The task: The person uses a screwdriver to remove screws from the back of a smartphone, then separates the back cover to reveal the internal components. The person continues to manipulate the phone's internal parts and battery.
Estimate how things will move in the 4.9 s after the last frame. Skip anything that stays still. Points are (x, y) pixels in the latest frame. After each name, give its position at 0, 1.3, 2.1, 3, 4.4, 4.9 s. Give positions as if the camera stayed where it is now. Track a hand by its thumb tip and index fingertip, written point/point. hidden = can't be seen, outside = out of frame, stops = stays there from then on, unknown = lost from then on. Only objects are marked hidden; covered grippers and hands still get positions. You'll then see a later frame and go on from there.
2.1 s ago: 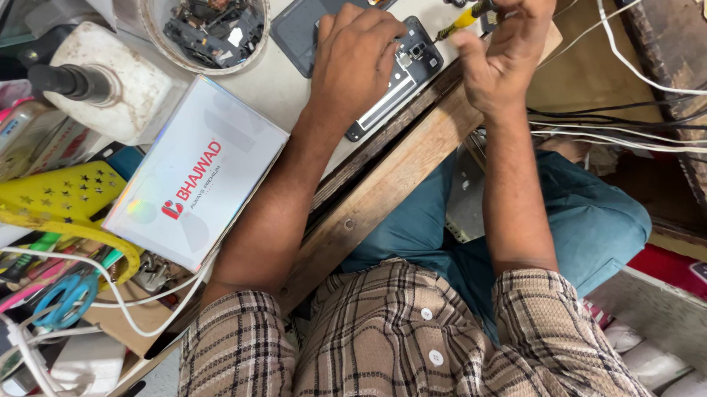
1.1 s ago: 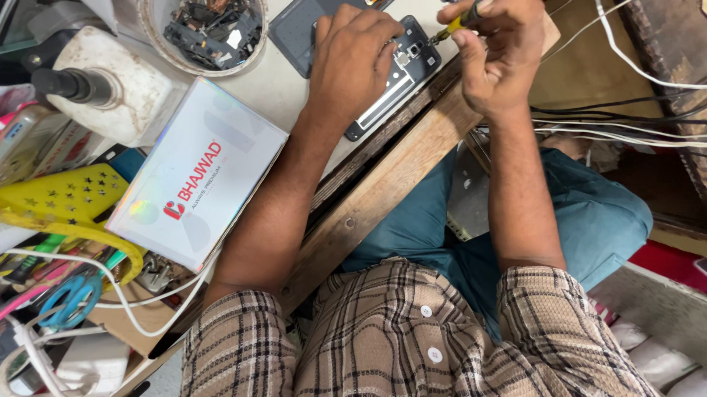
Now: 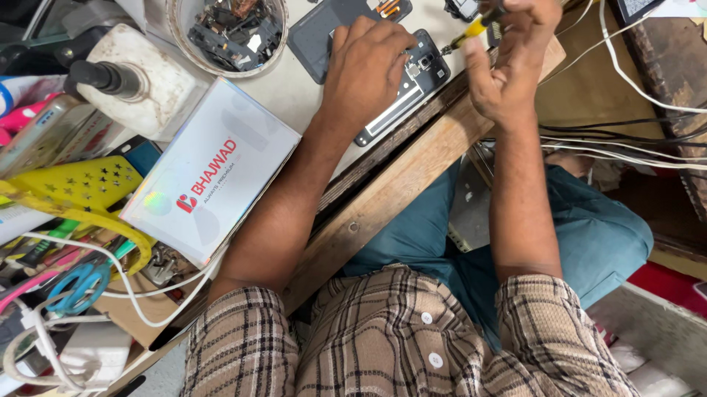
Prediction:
yellow and black screwdriver: (476, 28) (484, 23) (486, 39) (467, 62) (445, 76) (438, 75)
opened smartphone with exposed battery: (402, 88) (406, 92) (394, 80) (396, 101) (394, 120) (386, 120)
left hand: (403, 59)/(412, 43) (429, 57)/(424, 50) (410, 75)/(409, 46) (410, 98)/(410, 67) (383, 54)/outside (391, 113)/(402, 78)
right hand: (474, 37)/(512, 7) (496, 23)/outside (490, 46)/(526, 25) (456, 75)/(463, 61) (426, 88)/(443, 57) (428, 84)/(438, 55)

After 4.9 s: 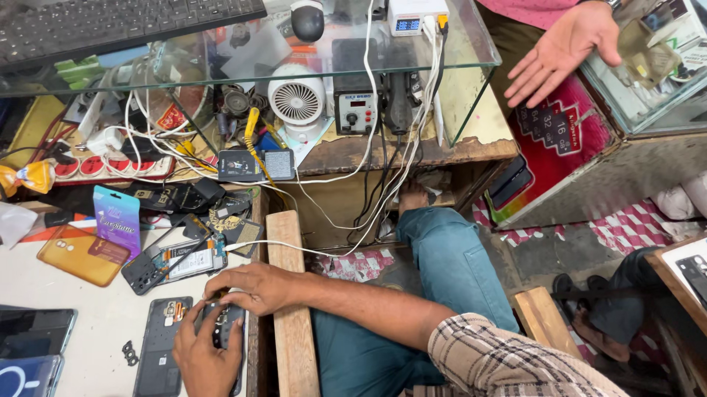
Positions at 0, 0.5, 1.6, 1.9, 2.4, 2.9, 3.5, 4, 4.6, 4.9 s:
yellow and black screwdriver: (221, 293) (228, 293) (221, 286) (219, 293) (216, 294) (241, 260) (260, 261) (259, 252) (235, 252) (198, 309)
opened smartphone with exposed battery: (220, 348) (219, 344) (219, 342) (219, 343) (217, 346) (224, 337) (224, 337) (209, 345) (193, 325) (202, 321)
left hand: (239, 324)/(221, 304) (241, 323)/(221, 307) (239, 321)/(221, 304) (237, 320)/(221, 304) (231, 318)/(222, 314) (195, 319)/(187, 329) (202, 333)/(186, 332) outside/(204, 387) (222, 360)/(187, 347) (205, 365)/(175, 348)
right hand: (222, 302)/(206, 290) (227, 308)/(216, 290) (227, 305)/(213, 281) (223, 304)/(213, 282) (221, 307)/(215, 280) (238, 274)/(239, 248) (263, 266)/(267, 239) (259, 255)/(264, 226) (233, 257)/(240, 221) (202, 310)/(196, 286)

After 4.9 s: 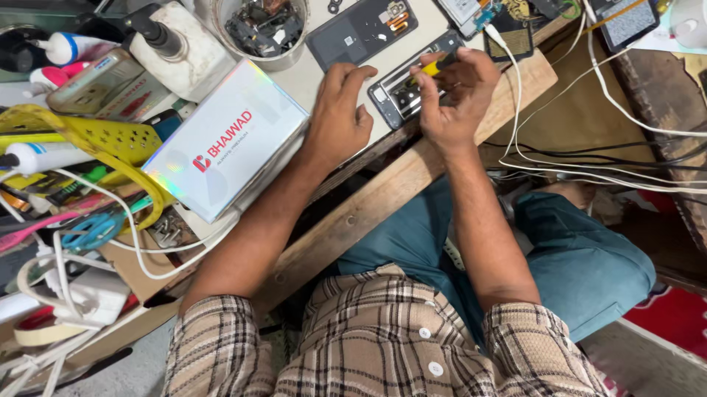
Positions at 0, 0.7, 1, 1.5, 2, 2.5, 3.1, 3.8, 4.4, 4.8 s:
yellow and black screwdriver: (431, 68) (392, 67) (386, 67) (386, 66) (395, 64) (381, 81) (360, 79) (383, 108) (392, 101) (417, 66)
left hand: (360, 108)/(372, 66) (377, 112)/(368, 60) (374, 111)/(366, 61) (353, 92)/(357, 47) (363, 102)/(367, 78) (367, 120)/(362, 95) (349, 116)/(340, 101) (350, 123)/(348, 111) (351, 108)/(345, 92) (358, 100)/(356, 87)
right hand: (425, 72)/(466, 50) (374, 81)/(408, 50) (378, 74)/(403, 46) (388, 68)/(403, 47) (389, 73)/(413, 49) (367, 106)/(382, 69) (357, 99)/(359, 68) (378, 119)/(385, 90) (383, 113)/(392, 86) (411, 85)/(429, 61)

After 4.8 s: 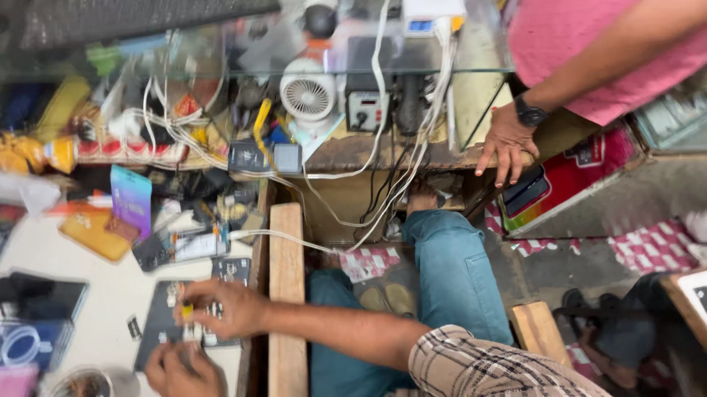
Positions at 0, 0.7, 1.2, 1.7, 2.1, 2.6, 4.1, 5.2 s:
yellow and black screwdriver: (187, 310) (175, 309) (170, 312) (167, 330) (164, 345) (167, 366) (160, 345) (170, 352)
left hand: (196, 350)/(187, 346) (157, 342)/(153, 334) (164, 341)/(164, 332) (191, 339)/(178, 335) (194, 348)/(179, 346) (207, 339)/(192, 332) (188, 360)/(176, 355) unknown
right hand: (196, 320)/(192, 298) (180, 312)/(174, 289) (175, 316)/(169, 294) (169, 346)/(146, 338) (161, 353)/(140, 344) (172, 377)/(154, 367) (165, 361)/(148, 344) (174, 362)/(156, 353)

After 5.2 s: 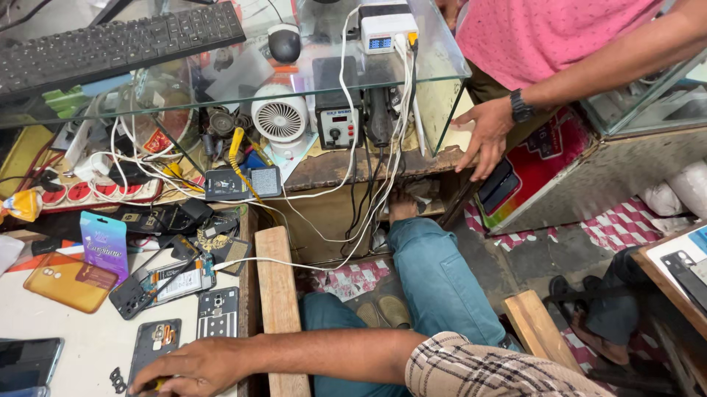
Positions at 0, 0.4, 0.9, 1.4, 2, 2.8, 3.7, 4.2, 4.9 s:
yellow and black screwdriver: (158, 383) (154, 382) (153, 354) (167, 332) (152, 353) (147, 370) (147, 374) (144, 375) (148, 367)
opened smartphone with exposed battery: (217, 329) (217, 329) (217, 329) (217, 329) (187, 321) (179, 326) (178, 331) (175, 335) (181, 330)
right hand: (164, 393)/(142, 386) outside/(139, 384) (160, 363)/(147, 352) (172, 333)/(163, 312) (158, 353)/(147, 333) (158, 372)/(142, 350) (154, 375)/(146, 355) (159, 374)/(147, 359) (154, 372)/(143, 356)

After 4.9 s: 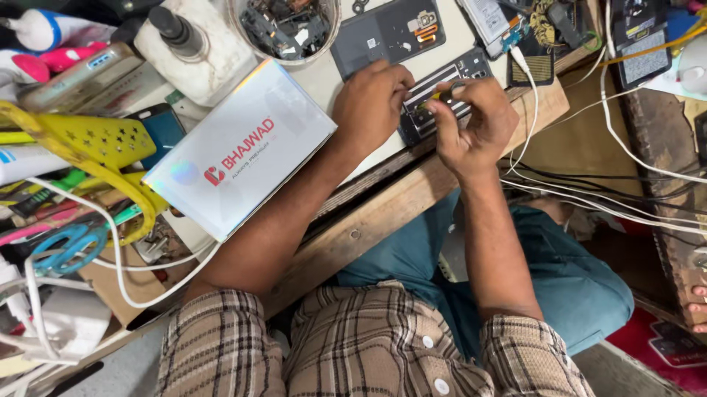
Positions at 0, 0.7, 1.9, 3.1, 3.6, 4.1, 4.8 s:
yellow and black screwdriver: (440, 95) (439, 97) hidden (419, 125) (437, 109) (456, 108) (439, 103)
opened smartphone with exposed battery: (444, 96) (441, 103) (430, 114) (423, 107) stops
left hand: (401, 92)/(407, 83) (399, 98)/(405, 88) (387, 117)/(388, 106) (362, 108)/(361, 81) (369, 115)/(369, 99) (353, 50)/(368, 23) (394, 68)/(402, 56)
right hand: (427, 100)/(460, 87) (426, 107)/(461, 87) (414, 116)/(424, 95) (406, 131)/(419, 109) (428, 122)/(449, 97) (454, 117)/(476, 96) (444, 105)/(481, 88)

